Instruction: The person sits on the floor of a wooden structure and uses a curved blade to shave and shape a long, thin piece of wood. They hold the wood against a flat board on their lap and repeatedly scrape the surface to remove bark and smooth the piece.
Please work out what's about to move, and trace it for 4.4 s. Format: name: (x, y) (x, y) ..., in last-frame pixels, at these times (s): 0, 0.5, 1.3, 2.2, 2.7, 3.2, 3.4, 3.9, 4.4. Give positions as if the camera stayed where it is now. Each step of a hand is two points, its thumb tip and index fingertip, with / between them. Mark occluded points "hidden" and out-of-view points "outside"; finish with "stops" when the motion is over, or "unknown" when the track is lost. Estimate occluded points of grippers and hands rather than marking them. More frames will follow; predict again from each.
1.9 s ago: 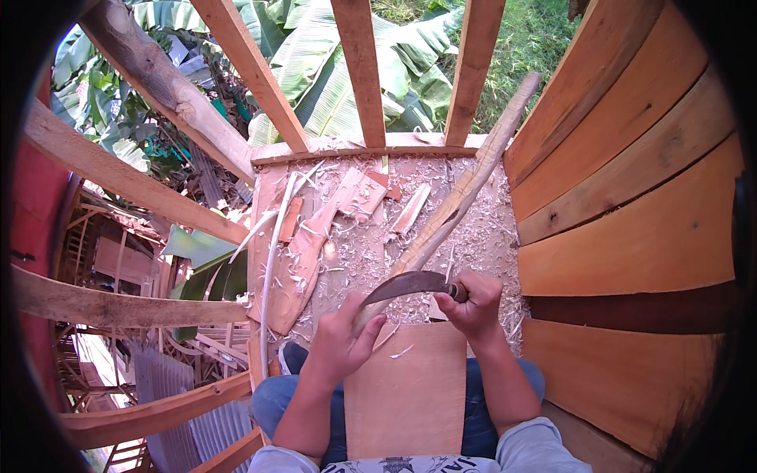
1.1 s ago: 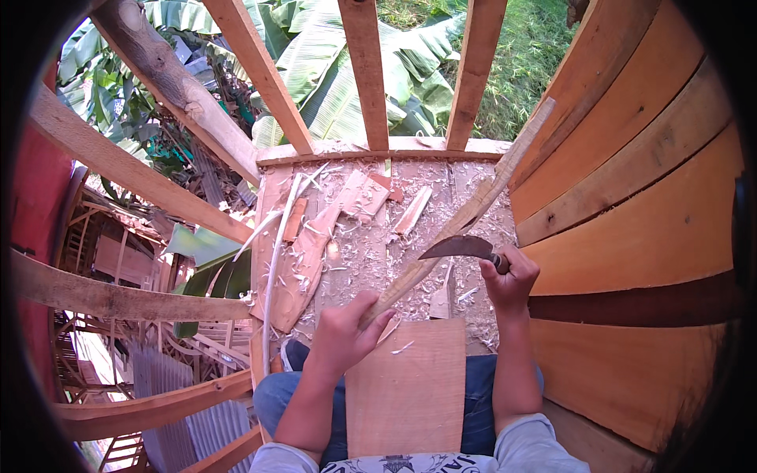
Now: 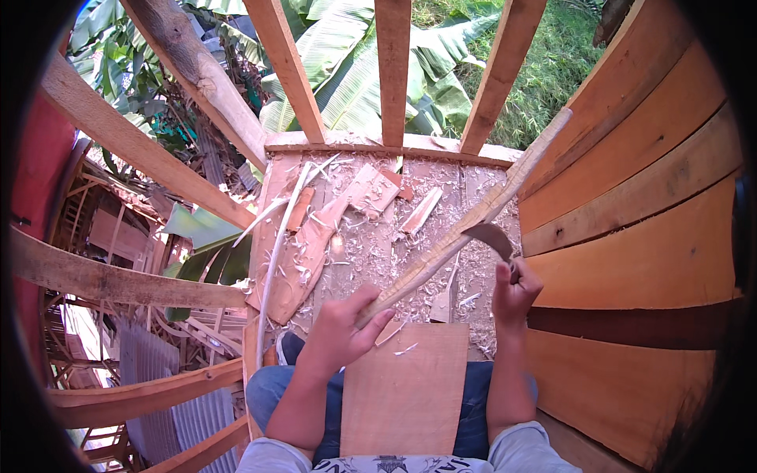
curved knife: (496, 238) (582, 222) (454, 262) (477, 241) (455, 255) (438, 271) (448, 265) (457, 259) (450, 273)
right hand: (503, 261)/(512, 283) (556, 244)/(544, 272) (473, 272)/(494, 287) (480, 262)/(482, 272) (456, 278)/(467, 286) (452, 285)/(467, 292) (451, 289)/(464, 296) (455, 284)/(467, 293) (476, 283)/(480, 299)

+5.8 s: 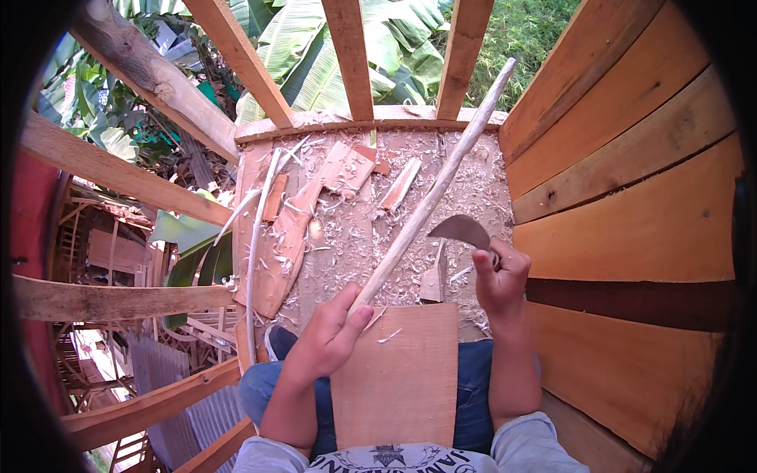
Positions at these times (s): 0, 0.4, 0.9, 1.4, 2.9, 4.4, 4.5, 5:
long thin wooden stick: (436, 193) (449, 203) (424, 193) (464, 201) (455, 197) (471, 194) (448, 191) (368, 191)
curved knife: (467, 229) (434, 259) (405, 268) (503, 192) (440, 257) (457, 240) (425, 253) (433, 237)
left hand: (369, 311)/(366, 309) (382, 318)/(375, 314) (370, 308)/(373, 310) (393, 329)/(392, 328) (387, 323)/(388, 318) (387, 327)/(386, 329) (383, 316)/(385, 320) (352, 271)/(366, 292)
right hand: (470, 251)/(490, 267) (438, 268)/(482, 268) (420, 275)/(456, 281) (501, 221)/(512, 246) (431, 274)/(465, 274) (448, 258)/(444, 269) (430, 268)/(432, 279) (431, 263)/(429, 270)

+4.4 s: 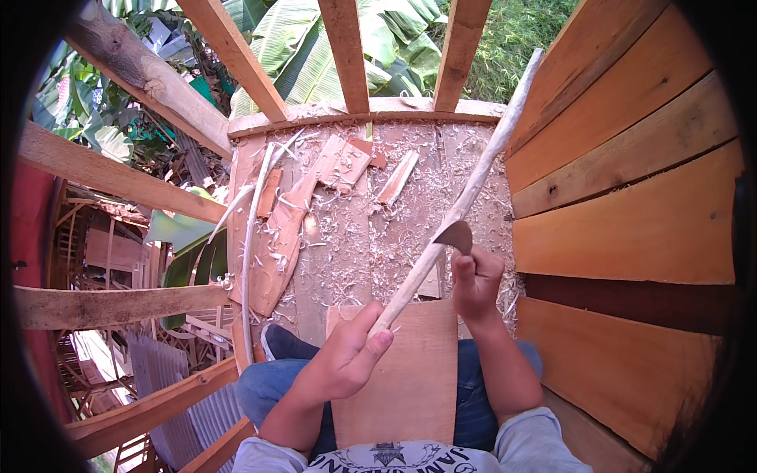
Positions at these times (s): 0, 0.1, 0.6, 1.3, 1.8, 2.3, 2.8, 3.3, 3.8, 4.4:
long thin wooden stick: (472, 188) (448, 185) (364, 185) (407, 191) (457, 203) (409, 168) (434, 172) (437, 178) (435, 176) (442, 174)
curved knife: (458, 236) (424, 250) (432, 232) (455, 232) (486, 221) (403, 278) (420, 282) (426, 278) (426, 273) (532, 181)
left hand: (385, 328)/(384, 329) (380, 317)/(382, 320) (347, 270)/(363, 291) (394, 292)/(391, 278) (409, 308)/(409, 317) (371, 300)/(378, 319) (388, 311)/(394, 329) (391, 310)/(397, 330) (391, 307)/(396, 329) (388, 321)/(395, 341)
right hand: (448, 256)/(443, 266) (429, 266)/(431, 276) (430, 260)/(428, 266) (418, 273)/(413, 264) (426, 267)/(423, 255) (405, 294)/(434, 287) (412, 290)/(458, 279) (418, 286)/(464, 275) (420, 282)/(466, 273) (519, 202)/(516, 238)

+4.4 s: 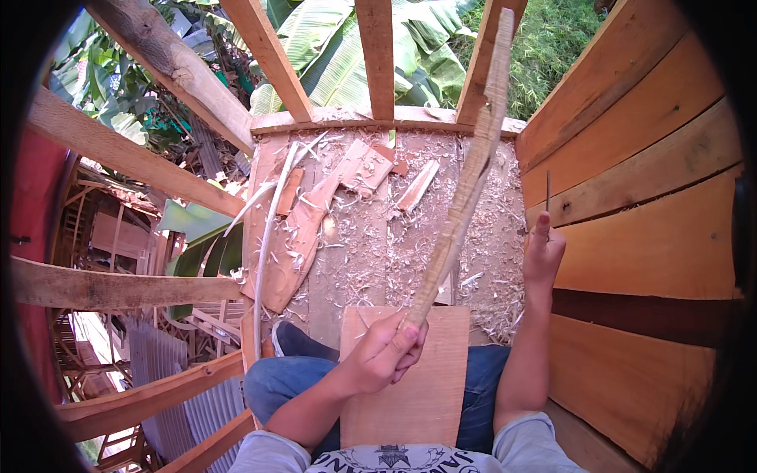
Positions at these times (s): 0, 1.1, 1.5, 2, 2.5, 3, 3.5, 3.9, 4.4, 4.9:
long thin wooden stick: (468, 186) (432, 183) (388, 187) (440, 181) (406, 180) (410, 182) (438, 188) (447, 190) (388, 193) (420, 195)
curved knife: (548, 197) (555, 197) (425, 256) (429, 276) (552, 197) (410, 269) (433, 269) (457, 235) (422, 261) (422, 268)
left hand: (409, 322)/(413, 342) (400, 309)/(408, 330) (370, 283)/(385, 306) (409, 306)/(414, 320) (388, 297)/(396, 314) (392, 294)/(400, 308) (413, 308)/(413, 317) (421, 318)/(419, 328) (367, 275)/(380, 299) (398, 297)/(408, 320)
right hand: (535, 216)/(530, 251) (544, 211)/(529, 247) (428, 269)/(446, 278) (428, 284)/(470, 281) (536, 214)/(528, 245) (412, 283)/(447, 286) (427, 281)/(469, 274) (474, 239)/(487, 258) (424, 273)/(452, 282) (419, 285)/(459, 280)

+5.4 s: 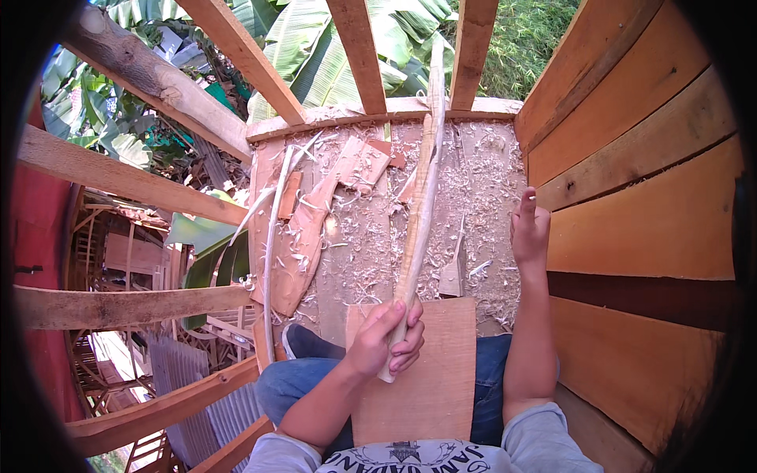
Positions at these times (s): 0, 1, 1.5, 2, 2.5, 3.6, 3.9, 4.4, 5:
long thin wooden stick: (422, 201) (490, 198) (448, 170) (456, 168) (466, 173) (439, 172) (429, 175) (442, 174) (439, 166)
curved knife: (528, 177) (499, 213) (423, 257) (435, 250) (451, 242) (440, 227) (408, 255) (432, 228) (409, 254)
left hand: (405, 304)/(413, 327) (437, 307)/(441, 309) (406, 284)/(409, 278) (415, 287)/(407, 272) (419, 286)/(410, 284) (400, 277)/(395, 275) stops
right hand: (527, 188)/(525, 229) (455, 249)/(455, 255) (427, 272)/(454, 269) (437, 263)/(479, 263) (449, 254)/(492, 258) (438, 244)/(469, 251) (420, 261)/(452, 263) (431, 245)/(456, 250) (419, 259)/(443, 259)

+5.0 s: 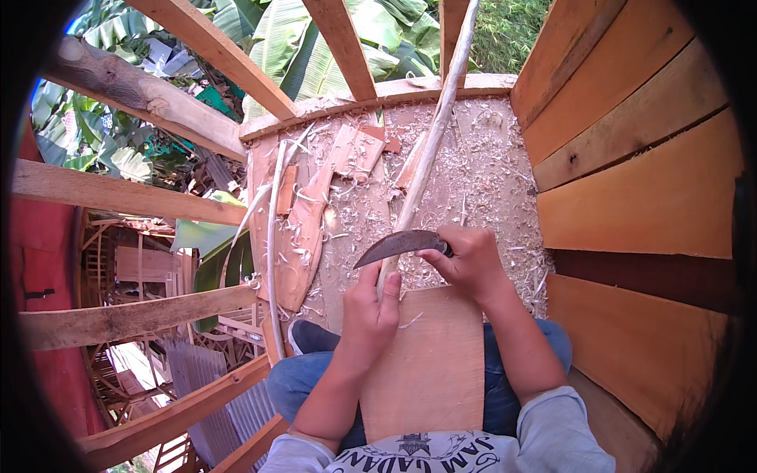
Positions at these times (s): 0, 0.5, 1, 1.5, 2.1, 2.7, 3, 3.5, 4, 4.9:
long thin wooden stick: (431, 148) (418, 145) (429, 149) (418, 152) (417, 153) (438, 157) (465, 151) (409, 144) (436, 143) (418, 151)
curved knife: (407, 241) (421, 217) (423, 215) (457, 184) (430, 231) (438, 245) (570, 142) (423, 230) (444, 237) (416, 238)
left hand: (394, 270)/(391, 267) (391, 270)/(388, 264) (396, 274)/(395, 270) (388, 276)/(389, 277) (390, 269)/(403, 285) (412, 285)/(412, 282) (421, 294)/(418, 299) (397, 272)/(392, 269) (426, 287)/(407, 279) (395, 272)/(400, 264)
right hand: (418, 246)/(443, 244) (425, 235)/(447, 245) (425, 236)/(442, 239) (447, 218)/(458, 229) (429, 247)/(446, 245) (441, 250)/(484, 245) (559, 167)/(556, 206) (423, 245)/(454, 249) (435, 254)/(485, 242) (416, 251)/(457, 254)

